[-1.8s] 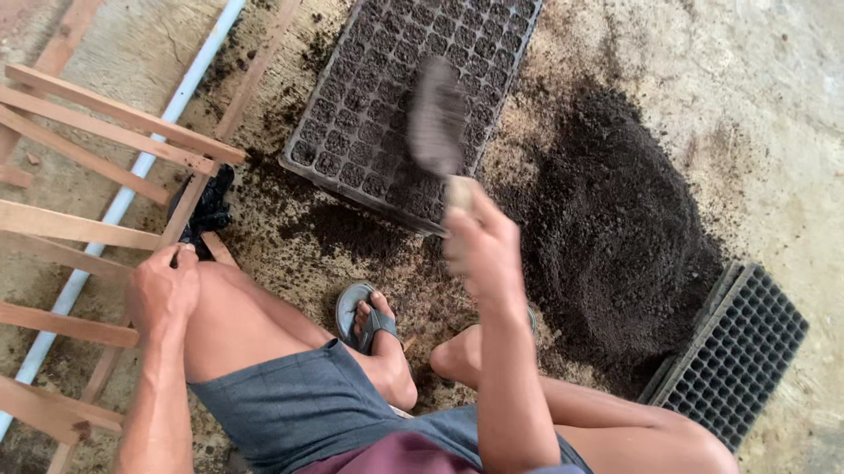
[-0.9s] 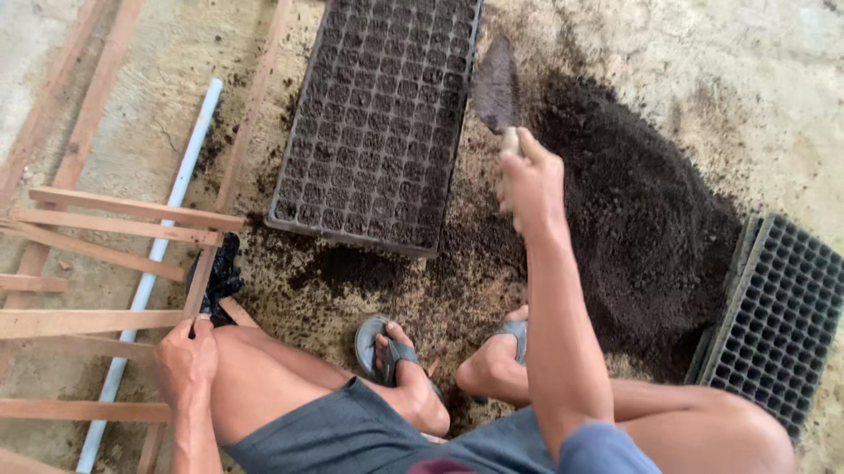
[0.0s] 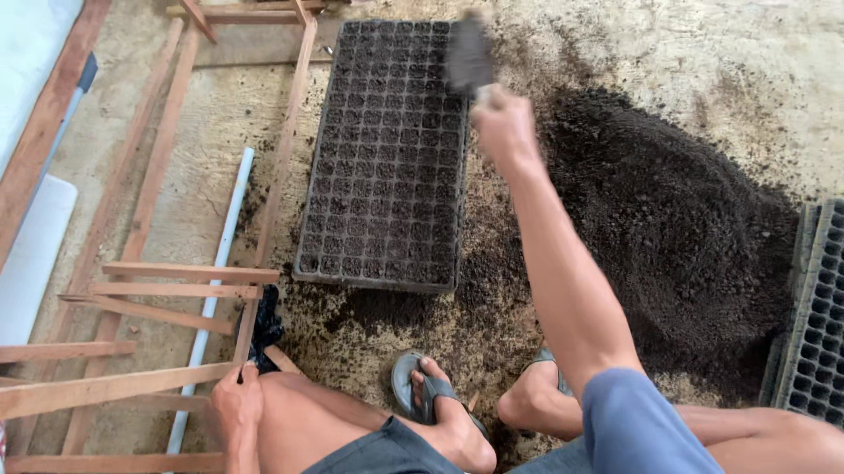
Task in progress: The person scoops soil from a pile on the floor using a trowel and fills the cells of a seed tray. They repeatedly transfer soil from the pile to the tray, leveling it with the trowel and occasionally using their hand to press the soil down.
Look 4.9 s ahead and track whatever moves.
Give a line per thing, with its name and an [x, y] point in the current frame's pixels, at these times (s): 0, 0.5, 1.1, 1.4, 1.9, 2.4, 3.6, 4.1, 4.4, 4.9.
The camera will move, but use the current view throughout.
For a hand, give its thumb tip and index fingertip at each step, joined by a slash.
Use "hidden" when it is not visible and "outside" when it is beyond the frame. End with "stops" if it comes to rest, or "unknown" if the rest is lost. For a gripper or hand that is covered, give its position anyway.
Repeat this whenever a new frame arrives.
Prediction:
metal trowel with pale handle: [475, 75] [392, 57] [500, 97] [496, 136] [480, 212] [469, 276] [522, 314] [604, 243] [477, 281] [587, 224]
left hand: [248, 364]/[256, 379] [263, 345]/[266, 352] [283, 328]/[276, 322] [316, 286]/[299, 266] [426, 229]/[408, 198] [416, 222]/[407, 192] [421, 224]/[412, 196] stops
right hand: [480, 101]/[468, 107] [406, 86]/[393, 91] [509, 124]/[504, 115] [504, 169]/[505, 153] [491, 252]/[492, 230] [479, 316]/[475, 314] [547, 335]/[561, 337] [599, 276]/[604, 288] [490, 305]/[490, 312] [599, 253]/[608, 260]

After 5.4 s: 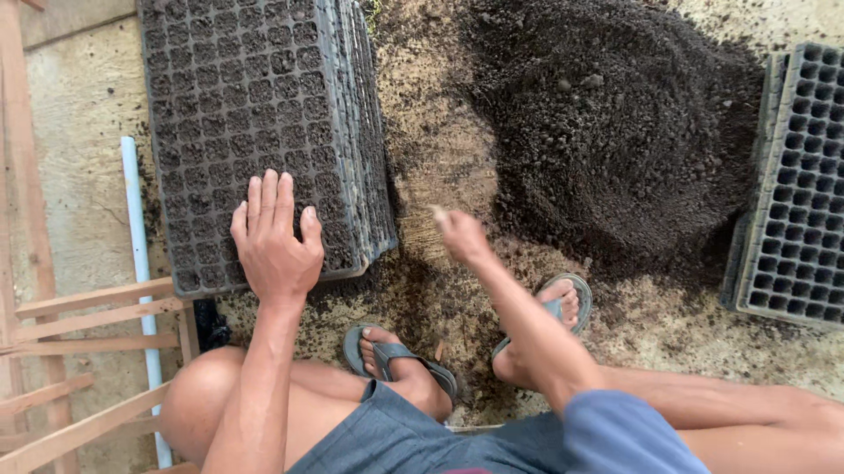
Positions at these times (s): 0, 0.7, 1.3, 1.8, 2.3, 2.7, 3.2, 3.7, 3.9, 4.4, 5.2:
metal trowel with pale handle: [415, 198] [547, 116] [462, 96] [528, 112] [435, 33] [514, 39] [506, 53] outside [557, 2] [504, 57] [577, 95]
left hand: [307, 207]/[286, 175] [308, 213]/[287, 181] [310, 212]/[291, 180] [310, 212]/[290, 178] [311, 227]/[290, 197] [304, 227]/[285, 195] [306, 231]/[283, 201] [254, 275]/[240, 268] [296, 248]/[269, 211] [304, 234]/[282, 200] [307, 222]/[286, 189]
right hand: [432, 223]/[433, 229] [553, 146]/[559, 157] [471, 127]/[485, 129] [514, 154]/[530, 154] [424, 71]/[426, 74] [499, 57]/[495, 70] [480, 83]/[484, 85] outside/[507, 11] [542, 18]/[534, 34] [481, 96]/[477, 102] [543, 129]/[539, 133]

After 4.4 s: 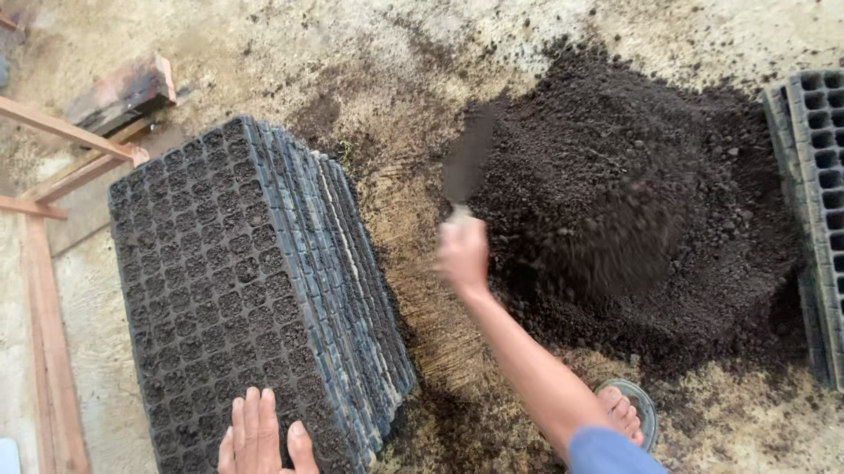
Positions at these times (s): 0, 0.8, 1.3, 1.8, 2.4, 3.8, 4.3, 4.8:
metal trowel with pale handle: [463, 182] [549, 198] [466, 213] [578, 239] [607, 231] [611, 231] [612, 233] [624, 235]
right hand: [450, 224]/[447, 231] [524, 240]/[520, 246] [472, 240]/[471, 251] [581, 277]/[568, 278] [617, 260]/[607, 285] [710, 365]/[700, 366] [610, 288]/[626, 289] [637, 289]/[648, 281]

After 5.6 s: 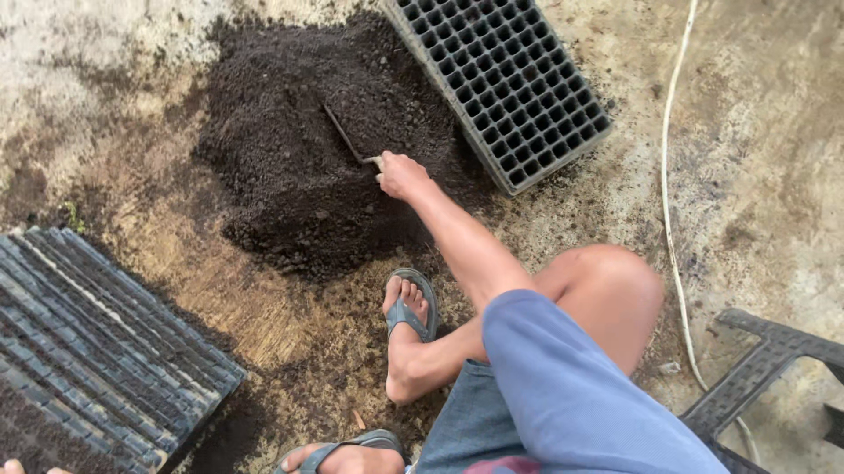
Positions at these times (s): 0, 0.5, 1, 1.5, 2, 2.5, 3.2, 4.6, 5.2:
black plastic seed tray: [498, 74] [497, 61] [509, 65] [514, 43] [516, 17] [440, 6] [11, 359] outside outside
right hand: [380, 175]/[387, 164] [469, 140]/[483, 124] [473, 137]/[483, 132] [491, 107]/[505, 101] [485, 95]/[494, 87] [527, 11]/[540, 18] [129, 254]/[131, 251] outside [347, 181]/[359, 171]

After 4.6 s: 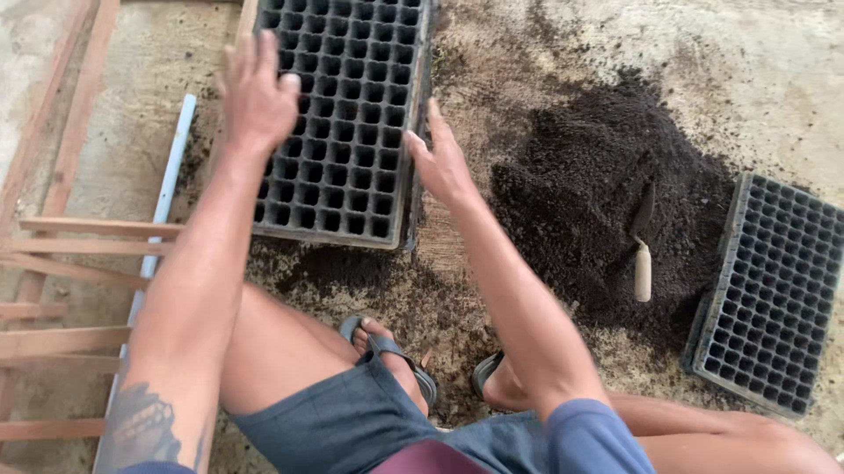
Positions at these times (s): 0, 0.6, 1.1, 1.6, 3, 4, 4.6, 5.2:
metal trowel with pale handle: [641, 234] [648, 228] [630, 231] [650, 225] [661, 194] outside outside outside
black plastic seed tray: [340, 112] [343, 80] [345, 82] [361, 110] [330, 112] stops
left hand: [290, 73]/[265, 30] [352, 91]/[335, 55] [363, 91]/[342, 58] [372, 91]/[359, 58] [307, 144]/[304, 121] [334, 173]/[325, 147] [338, 170]/[329, 150] [342, 172]/[328, 150]
right hand: [409, 129]/[438, 96] [633, 233]/[641, 237] [635, 256]/[637, 253] [655, 265]/[658, 267] [660, 226]/[657, 232] [491, 3]/outside outside [415, 20]/outside

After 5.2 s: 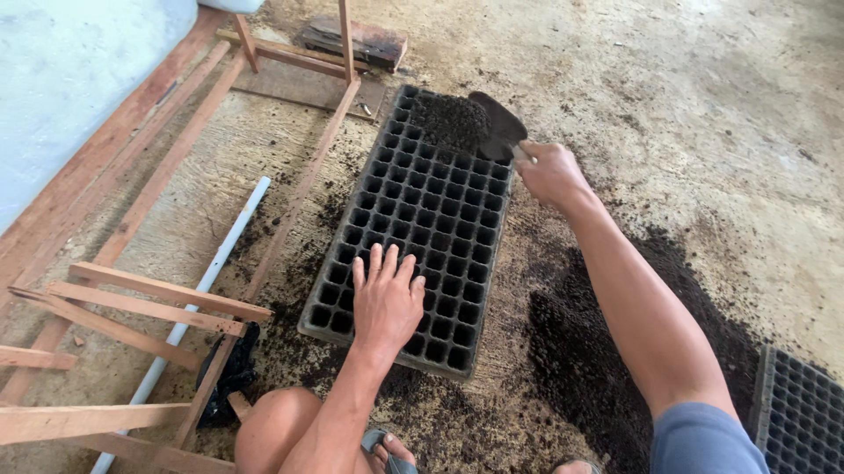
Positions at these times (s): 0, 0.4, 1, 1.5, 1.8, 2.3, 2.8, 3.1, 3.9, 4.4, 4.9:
metal trowel with pale handle: [506, 136] [475, 108] [437, 85] [468, 95] [461, 110] [427, 99] [517, 142] [469, 142] [441, 86] [434, 137] [469, 158]
right hand: [511, 170]/[512, 149] [487, 141]/[482, 120] [463, 126]/[454, 108] [488, 129]/[481, 108] [496, 137]/[485, 121] [468, 133]/[458, 107] [517, 178]/[517, 164] [471, 173]/[473, 160] [481, 136]/[470, 104] [482, 176]/[476, 155] [472, 197]/[476, 174]

